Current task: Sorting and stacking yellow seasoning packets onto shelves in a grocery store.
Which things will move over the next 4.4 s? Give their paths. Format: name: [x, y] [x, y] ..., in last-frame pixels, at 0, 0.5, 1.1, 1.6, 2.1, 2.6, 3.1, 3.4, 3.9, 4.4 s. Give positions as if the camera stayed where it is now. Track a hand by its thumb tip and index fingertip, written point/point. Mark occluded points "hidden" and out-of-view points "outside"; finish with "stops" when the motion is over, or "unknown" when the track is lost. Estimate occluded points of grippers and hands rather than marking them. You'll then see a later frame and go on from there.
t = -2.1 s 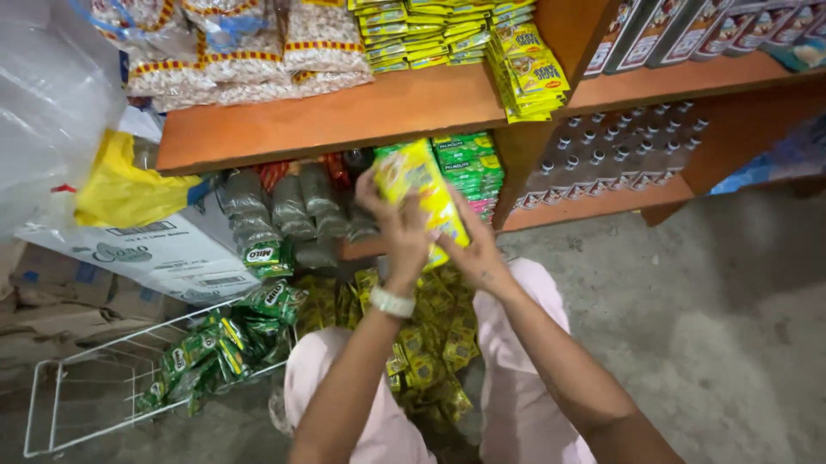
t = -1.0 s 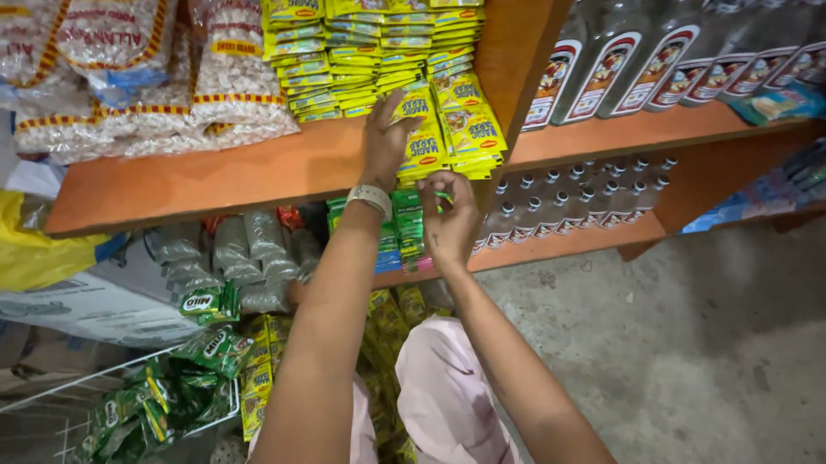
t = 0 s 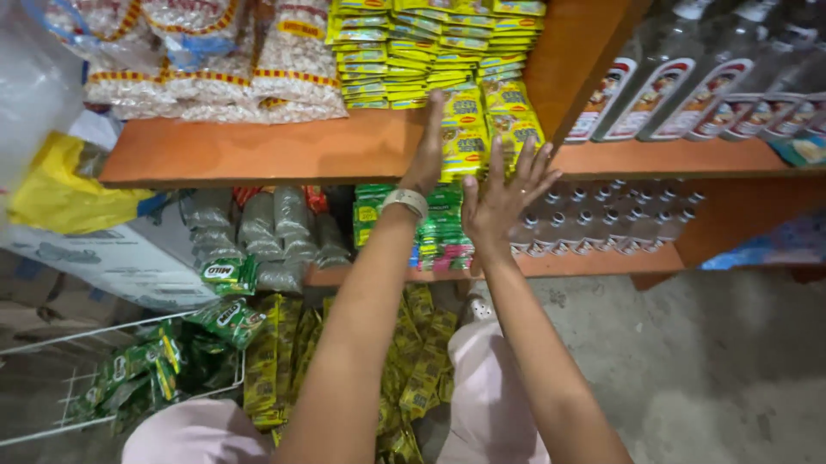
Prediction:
folded yellow seasoning packet strip: [462, 131] [467, 138] [462, 160] stops
yellow seasoning packet strip: hidden hidden hidden [247, 335] [267, 347] [291, 321] [311, 325] [315, 320] [325, 309] [335, 312]
left hand: [431, 106]/[442, 94] [448, 108]/[454, 93] [329, 277]/[334, 268] [277, 372]/[263, 365] [244, 381]/[239, 362] [279, 329]/[279, 343] [302, 311]/[299, 297] [315, 305]/[314, 302] [316, 295]/[312, 293] [322, 297]/[322, 295]
right hand: [471, 174]/[503, 139] [467, 176]/[487, 143] [338, 302]/[335, 286] [299, 367]/[298, 371] [292, 386]/[301, 390] [323, 316]/[324, 317] [338, 352]/[340, 344] [334, 310]/[336, 306] [341, 300]/[354, 288] [347, 299]/[346, 293]

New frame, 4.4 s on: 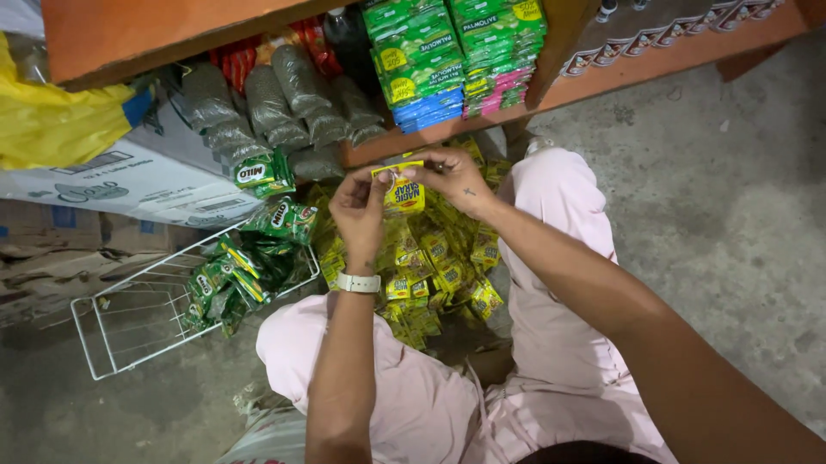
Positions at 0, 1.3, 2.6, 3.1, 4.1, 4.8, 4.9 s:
yellow seasoning packet strip: [401, 188] [428, 145] [478, 149] [420, 181] [386, 175] [386, 175] [395, 163]
left hand: [382, 175]/[381, 173] [407, 208]/[399, 199] [381, 194]/[382, 197] [371, 186]/[382, 197] [393, 189]/[375, 169] [378, 186]/[352, 170] [381, 186]/[357, 165]
right hand: [409, 171]/[405, 166] [442, 123]/[435, 106] [509, 93]/[479, 106] [431, 143]/[414, 140] [394, 168]/[395, 161] [390, 182]/[383, 156] [398, 170]/[395, 142]

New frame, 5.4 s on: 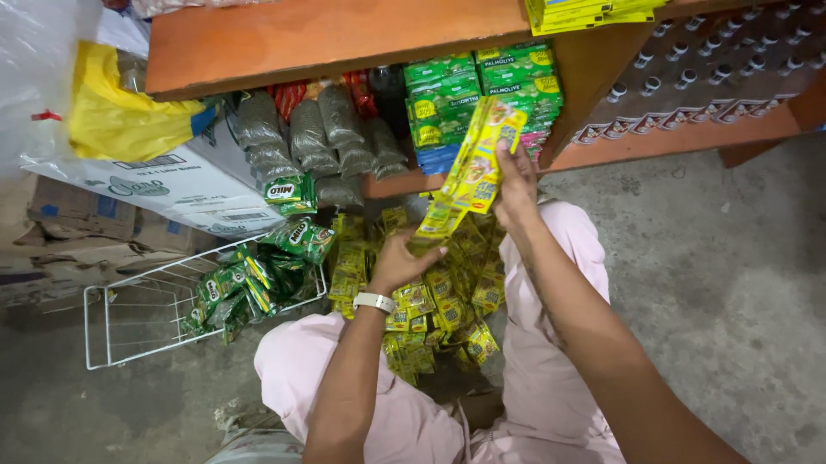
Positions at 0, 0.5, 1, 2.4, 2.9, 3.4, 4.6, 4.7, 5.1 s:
yellow seasoning packet strip: [479, 161] [508, 154] [439, 210] [411, 217] [442, 183] [475, 165] [417, 220] [415, 221] [409, 220]
left hand: [443, 251]/[438, 236] [408, 241]/[407, 232] [373, 208]/[384, 207] [400, 201]/[392, 189] [449, 248]/[437, 221] [417, 253]/[417, 248] [374, 206]/[398, 196] [373, 206]/[397, 197] [359, 203]/[388, 194]
right hand: [500, 145]/[495, 132] [539, 133]/[520, 119] [464, 179]/[451, 166] [411, 215]/[409, 196] [455, 169]/[445, 167] [506, 141]/[480, 137] [422, 194]/[411, 198] [419, 194]/[408, 200] [410, 196]/[399, 200]

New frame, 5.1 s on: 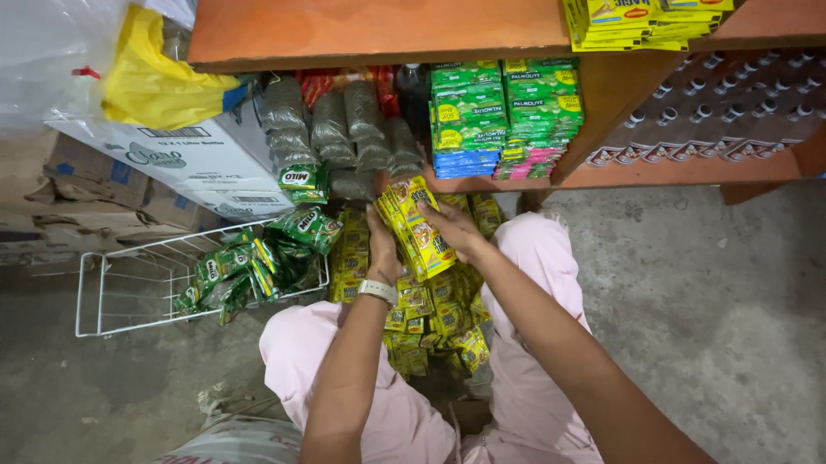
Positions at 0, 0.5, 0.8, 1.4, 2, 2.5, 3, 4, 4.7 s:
yellow seasoning packet strip: [416, 228] [417, 220] [420, 204] [429, 127] outside outside outside [507, 23] [507, 23]
left hand: [368, 206]/[397, 200] [421, 210]/[405, 201] [413, 199]/[398, 180] [426, 122]/[374, 87] [468, 4]/outside outside outside [458, 24]/outside [329, 254]/[322, 250]
right hand: [420, 205]/[408, 207] [427, 207]/[426, 182] [431, 203]/[446, 162] [448, 159]/[463, 93] [476, 64]/outside [490, 62]/[464, 20] [505, 76]/outside [478, 94]/[475, 30] [348, 257]/[345, 255]

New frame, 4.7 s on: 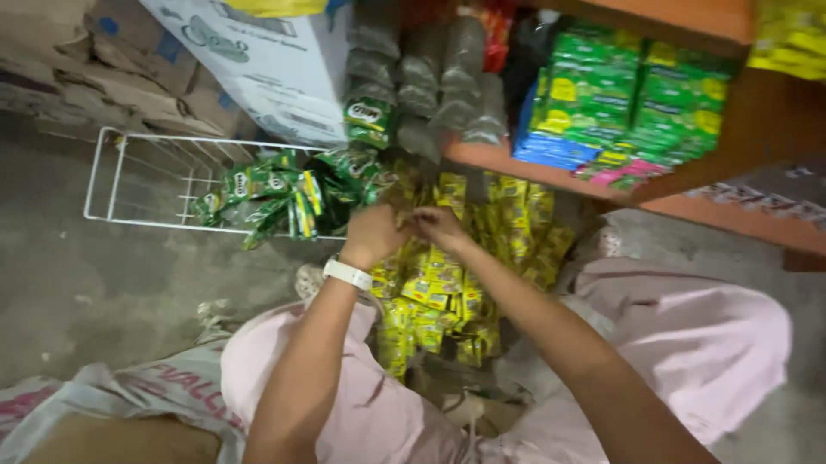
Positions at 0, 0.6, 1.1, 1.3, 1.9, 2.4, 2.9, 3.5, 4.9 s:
yellow seasoning packet strip: hidden [398, 194] [406, 201] [418, 226] [482, 216] [511, 212] [527, 201] [496, 252] [548, 265]
left hand: [408, 223]/[397, 214] [404, 252]/[394, 242] [408, 250]/[402, 232] [412, 249]/[406, 227] [464, 235]/[457, 216] [492, 182]/[491, 188] [511, 210]/[520, 205] [485, 179]/[492, 164] [546, 221]/[534, 220]
right hand: [414, 223]/[410, 220] [398, 254]/[390, 249] [398, 259]/[401, 249] [415, 254]/[430, 235] [485, 172]/[490, 158] [508, 246]/[505, 220] [602, 131]/[586, 117] [494, 264]/[486, 248] [581, 228]/[568, 219]

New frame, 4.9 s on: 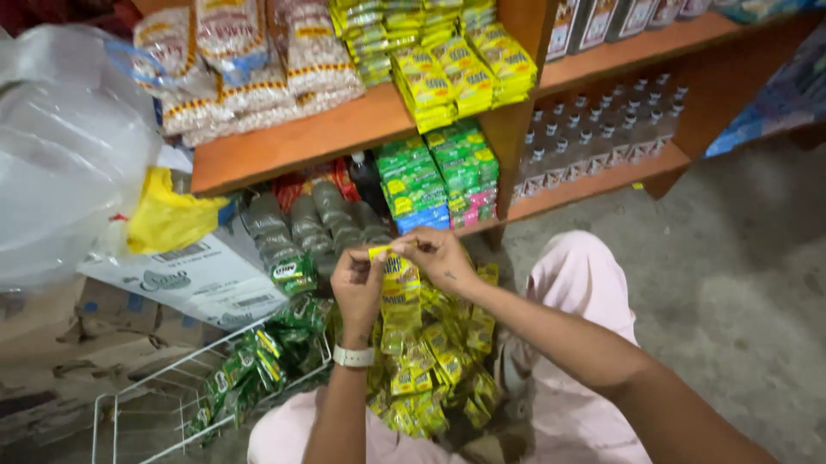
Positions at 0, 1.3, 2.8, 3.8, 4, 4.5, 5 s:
yellow seasoning packet strip: [398, 277] [365, 207] [445, 171] [368, 233] [363, 235] [338, 231] [353, 229]
left hand: [382, 254]/[376, 258] [365, 209]/[360, 202] [396, 259]/[397, 255] [319, 231]/[339, 209] [315, 227]/[343, 207] [329, 224]/[336, 215] [347, 211]/[354, 208]
right hand: [398, 247]/[395, 248] [372, 210]/[363, 199] [440, 154]/[429, 154] [375, 218]/[366, 216] [362, 224]/[358, 213] [350, 234]/[349, 196] [360, 237]/[361, 199]

